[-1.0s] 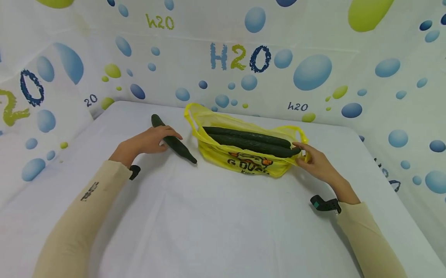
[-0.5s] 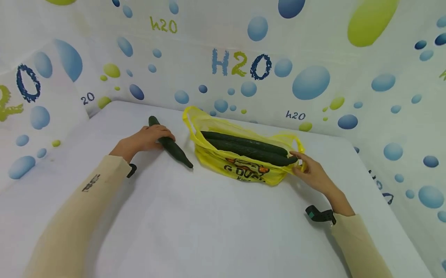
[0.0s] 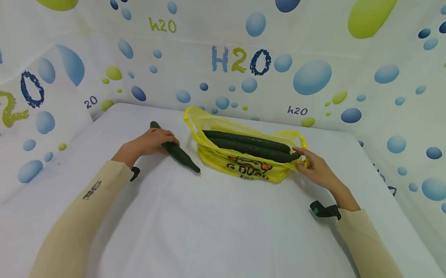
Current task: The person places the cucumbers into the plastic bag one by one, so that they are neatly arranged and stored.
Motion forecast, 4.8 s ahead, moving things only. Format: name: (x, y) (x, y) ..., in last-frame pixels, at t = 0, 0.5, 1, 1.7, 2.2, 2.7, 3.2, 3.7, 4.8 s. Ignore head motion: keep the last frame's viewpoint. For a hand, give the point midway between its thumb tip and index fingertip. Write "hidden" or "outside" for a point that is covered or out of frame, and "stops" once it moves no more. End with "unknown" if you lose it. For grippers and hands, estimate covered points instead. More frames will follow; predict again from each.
dark green cucumber: (174, 150) (181, 156) (192, 160) (206, 167) (220, 169) (232, 169) (248, 163) (254, 140) hidden
left hand: (165, 150) (174, 159) (184, 163) (195, 168) (207, 170) (219, 170) (234, 164) (245, 143) unknown

